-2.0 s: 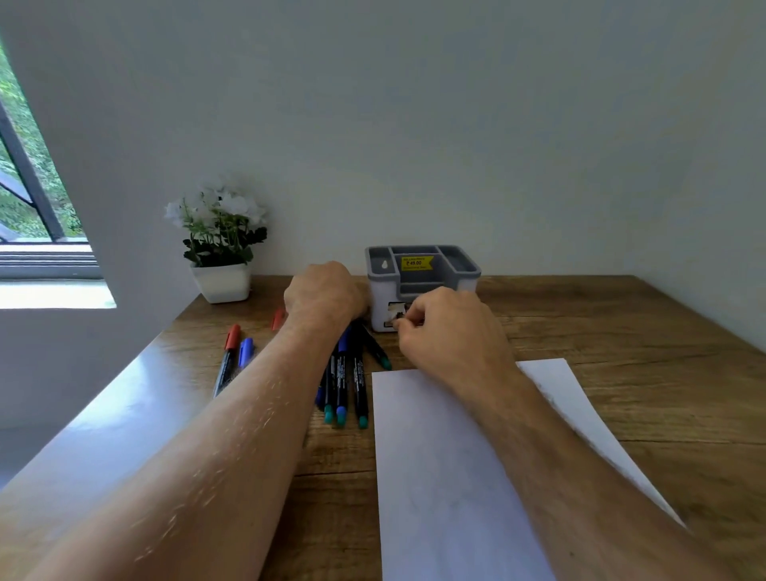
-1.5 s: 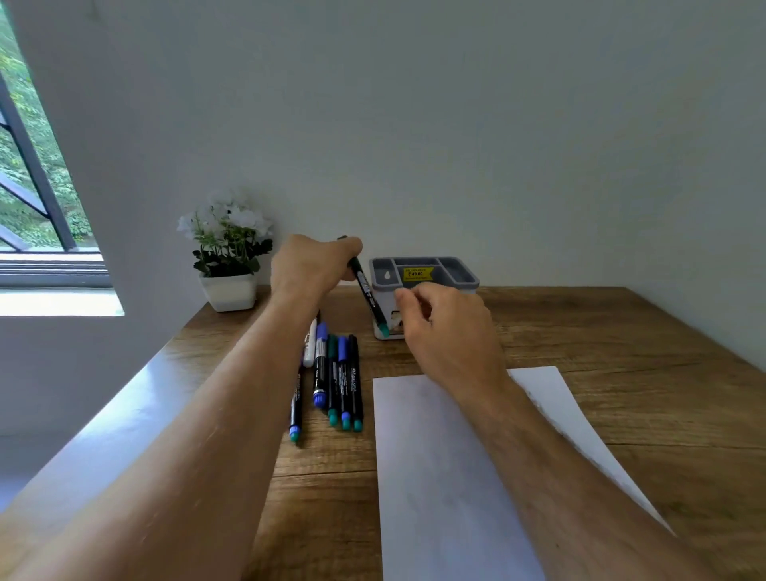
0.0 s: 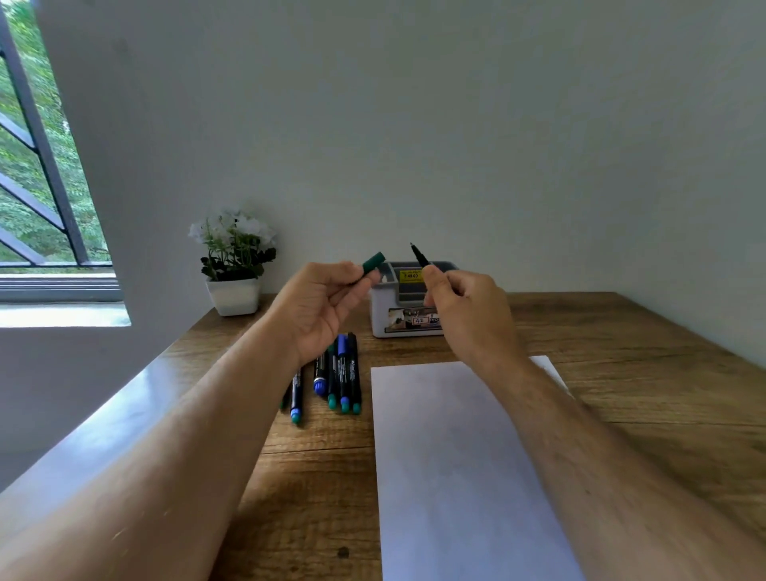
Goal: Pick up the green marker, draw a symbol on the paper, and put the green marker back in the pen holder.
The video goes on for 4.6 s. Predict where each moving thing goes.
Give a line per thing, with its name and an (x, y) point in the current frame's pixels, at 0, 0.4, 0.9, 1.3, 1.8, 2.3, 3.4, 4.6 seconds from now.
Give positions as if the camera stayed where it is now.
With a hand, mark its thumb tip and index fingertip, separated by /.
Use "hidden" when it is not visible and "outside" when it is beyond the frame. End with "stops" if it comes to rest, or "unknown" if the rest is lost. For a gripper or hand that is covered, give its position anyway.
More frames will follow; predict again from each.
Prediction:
green marker: (425, 264) (425, 275) (440, 304) (444, 329) (430, 333) (419, 334) (421, 334) (466, 301)
green marker cap: (372, 262) (345, 293) hidden hidden hidden hidden hidden hidden
left hand: (360, 277)/(364, 267) (367, 273)/(361, 289) (399, 366)/(405, 362) (392, 374)/(392, 369) (380, 365)/(391, 363) (379, 367)/(390, 360) (381, 367)/(389, 363) (386, 297)/(408, 301)
right hand: (429, 261)/(423, 301) (429, 283)/(422, 263) (439, 302)/(431, 287) (410, 311)/(397, 337) (388, 358)/(394, 362) (374, 357)/(391, 363) (375, 355)/(395, 364) (417, 304)/(428, 310)

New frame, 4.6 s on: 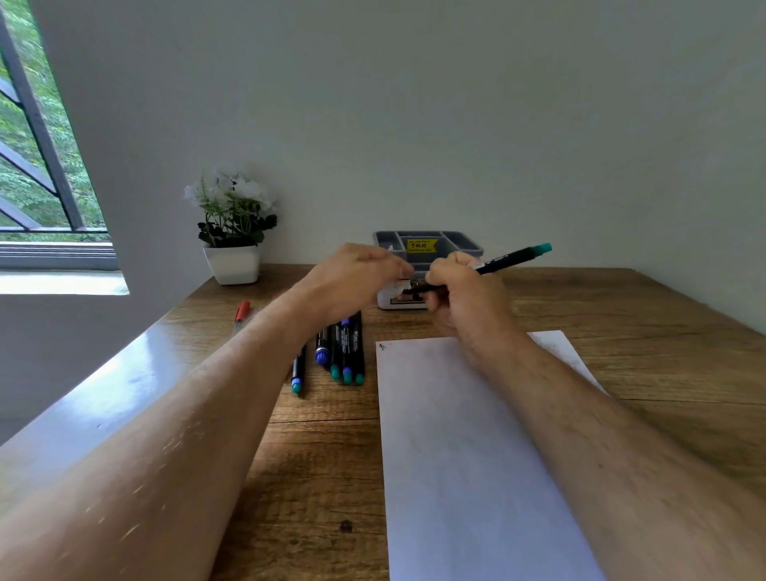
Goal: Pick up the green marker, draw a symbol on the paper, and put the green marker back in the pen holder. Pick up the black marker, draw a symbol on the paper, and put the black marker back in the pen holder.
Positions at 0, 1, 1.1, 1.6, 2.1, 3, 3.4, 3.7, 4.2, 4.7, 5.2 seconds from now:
green marker: (481, 268) (480, 253) (471, 248) (421, 242) (418, 253) (414, 160) (412, 203) (395, 209) stops
green marker cap: hidden (403, 261) (407, 256) (375, 246) (372, 250) (370, 156) (387, 198) (386, 209) stops
left hand: (394, 264)/(417, 269) (396, 251)/(396, 238) (398, 248)/(391, 238) (359, 232)/(354, 241) (356, 236)/(349, 234) (376, 180)/(360, 142) (385, 219)/(381, 183) (390, 221)/(368, 193) (364, 300)/(338, 287) (363, 301)/(350, 296) (370, 300)/(356, 293)
right hand: (427, 271)/(440, 278) (430, 247)/(433, 253) (426, 245)/(434, 251) (420, 254)/(422, 254) (412, 268)/(414, 282) (425, 248)/(434, 258) (421, 248)/(432, 259) (420, 252)/(431, 263) (416, 271)/(423, 280) (408, 276)/(413, 283) (409, 275)/(414, 283)

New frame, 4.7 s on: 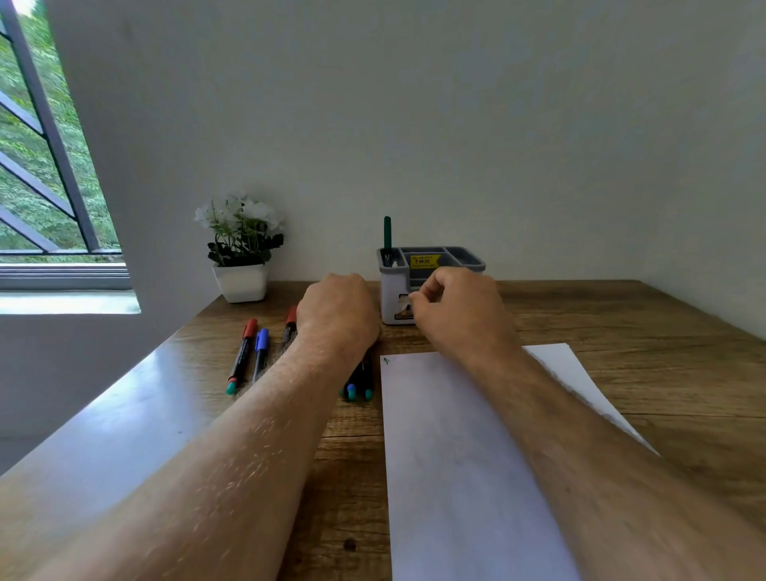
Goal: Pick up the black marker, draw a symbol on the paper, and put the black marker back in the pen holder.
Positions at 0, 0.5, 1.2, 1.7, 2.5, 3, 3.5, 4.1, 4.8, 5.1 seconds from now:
black marker: (367, 370) (369, 371) (403, 288) (424, 266) (429, 267) (430, 271) (440, 261) (479, 289) (458, 318) (442, 319)
black marker cap: hidden hidden (397, 233) (400, 244) (402, 254) (394, 252) (362, 281) (388, 317) (377, 319) (377, 317)
left hand: (367, 317)/(354, 312) (374, 316)/(361, 309) (404, 231)/(397, 261) (405, 233)/(408, 251) (395, 231)/(398, 242) (383, 250)/(379, 244) (392, 267)/(399, 273) (412, 366)/(413, 358) (398, 360)/(400, 355) (396, 360)/(399, 351)
right hand: (412, 291)/(417, 298) (412, 291)/(418, 298) (394, 272)/(394, 267) (415, 262)/(409, 259) (409, 257)/(417, 282) (417, 276)/(423, 280) (427, 267)/(427, 238) (440, 264)/(428, 297) (415, 326)/(412, 330) (397, 337)/(415, 347)

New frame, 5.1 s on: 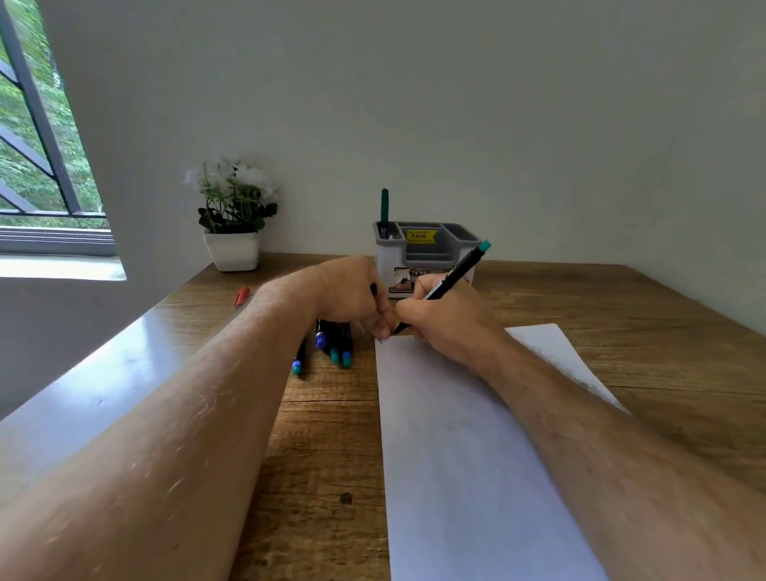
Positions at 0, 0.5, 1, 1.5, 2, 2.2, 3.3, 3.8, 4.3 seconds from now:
black marker: (442, 289) (435, 289) (434, 289) (435, 290) (439, 288) (440, 287) (491, 254) (478, 250) (439, 238)
black marker cap: (373, 289) (375, 290) (375, 290) (376, 290) (376, 290) (377, 289) (396, 252) (402, 250) (405, 226)
left hand: (391, 332)/(394, 323) (391, 332)/(390, 319) (388, 331)/(389, 318) (389, 330)/(390, 317) (388, 330)/(391, 319) (389, 328)/(394, 319) (400, 262)/(422, 235) (411, 261)/(429, 228) (392, 219)/(384, 211)
right hand: (393, 309)/(411, 318) (383, 309)/(407, 322) (386, 309)/(408, 321) (385, 310)/(408, 322) (387, 303)/(412, 319) (387, 302)/(414, 317) (453, 241)/(442, 242) (441, 242)/(436, 244) (456, 234)/(437, 231)

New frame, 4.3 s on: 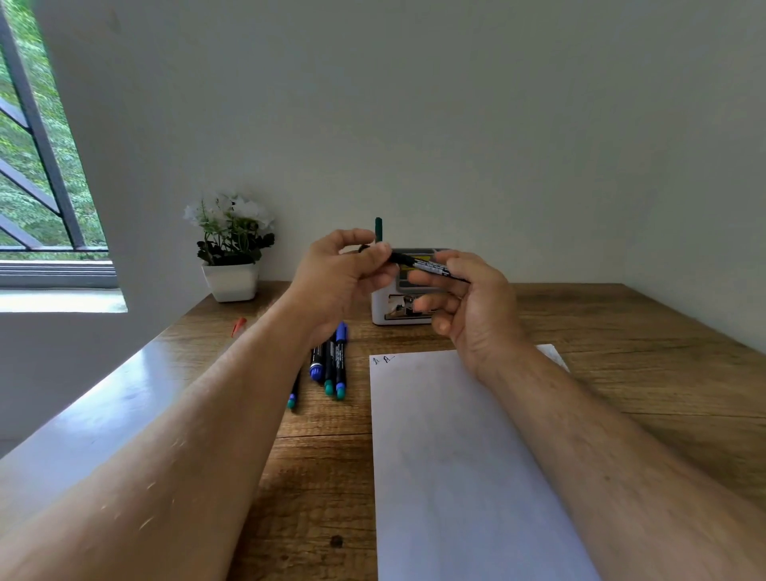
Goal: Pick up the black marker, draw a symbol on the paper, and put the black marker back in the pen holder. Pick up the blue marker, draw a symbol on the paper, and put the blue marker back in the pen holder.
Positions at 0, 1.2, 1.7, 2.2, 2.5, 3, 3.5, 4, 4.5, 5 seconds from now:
black marker: (429, 267) (393, 262) (389, 202) (390, 236) (388, 247) stops
blue marker: (340, 361) (340, 361) (340, 361) (340, 361) (340, 361) (340, 361) (340, 361) (344, 370) (378, 304) (417, 282)
black marker cap: (395, 256) (365, 232) (355, 176) (373, 211) (387, 241) stops
blue marker cap: (341, 332) (341, 332) (341, 332) (341, 332) (341, 332) (341, 332) (352, 310) (363, 284) (375, 259) (398, 266)
left hand: (382, 249)/(375, 241) (380, 241)/(358, 223) (374, 205)/(343, 149) (383, 236)/(372, 195) (378, 235)/(358, 200) (355, 315)/(338, 301) (349, 326)/(328, 311) (353, 328)/(336, 315) (388, 266)/(372, 285) (391, 245)/(393, 246)
right hand: (445, 262)/(427, 259) (398, 274)/(400, 281) (426, 280)/(432, 259) (417, 287)/(424, 260) (414, 290)/(420, 266) (422, 291)/(419, 282) (413, 292)/(411, 285) (414, 294)/(411, 290) (400, 279)/(397, 283) (410, 288)/(406, 277)

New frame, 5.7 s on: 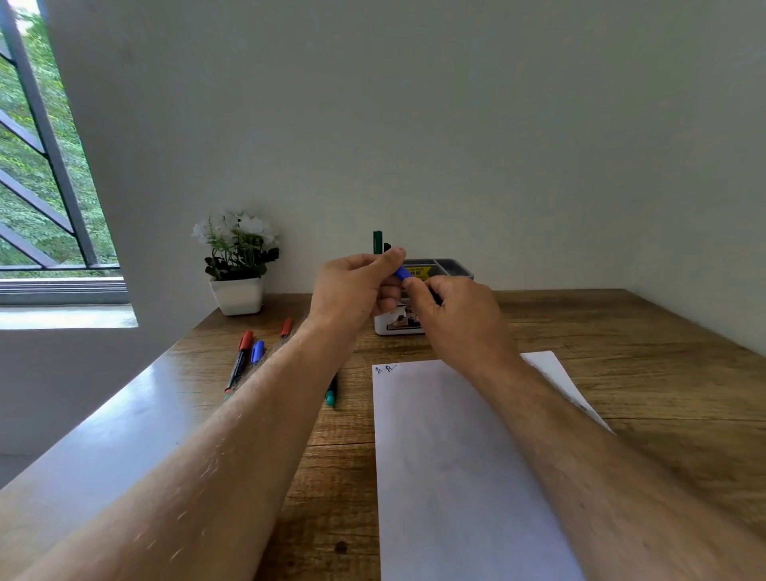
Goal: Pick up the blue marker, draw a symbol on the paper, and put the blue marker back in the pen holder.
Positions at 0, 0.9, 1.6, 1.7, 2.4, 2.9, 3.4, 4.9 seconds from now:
blue marker: (424, 289) (436, 266) (435, 294) (464, 305) (444, 324) (437, 327) (437, 328) (481, 291)
blue marker cap: (401, 273) (366, 255) hidden hidden hidden hidden hidden (377, 298)
left hand: (399, 248)/(400, 266) (355, 257)/(366, 253) (366, 274)/(371, 297) (387, 305)/(379, 319) (389, 374)/(399, 365) (390, 375)/(394, 363) (389, 375)/(390, 360) (381, 286)/(402, 283)
right hand: (409, 274)/(414, 309) (435, 277)/(424, 297) (419, 301)/(413, 306) (416, 287)/(416, 323) (403, 348)/(404, 353) (387, 351)/(408, 361) (386, 354)/(409, 361) (421, 289)/(427, 292)

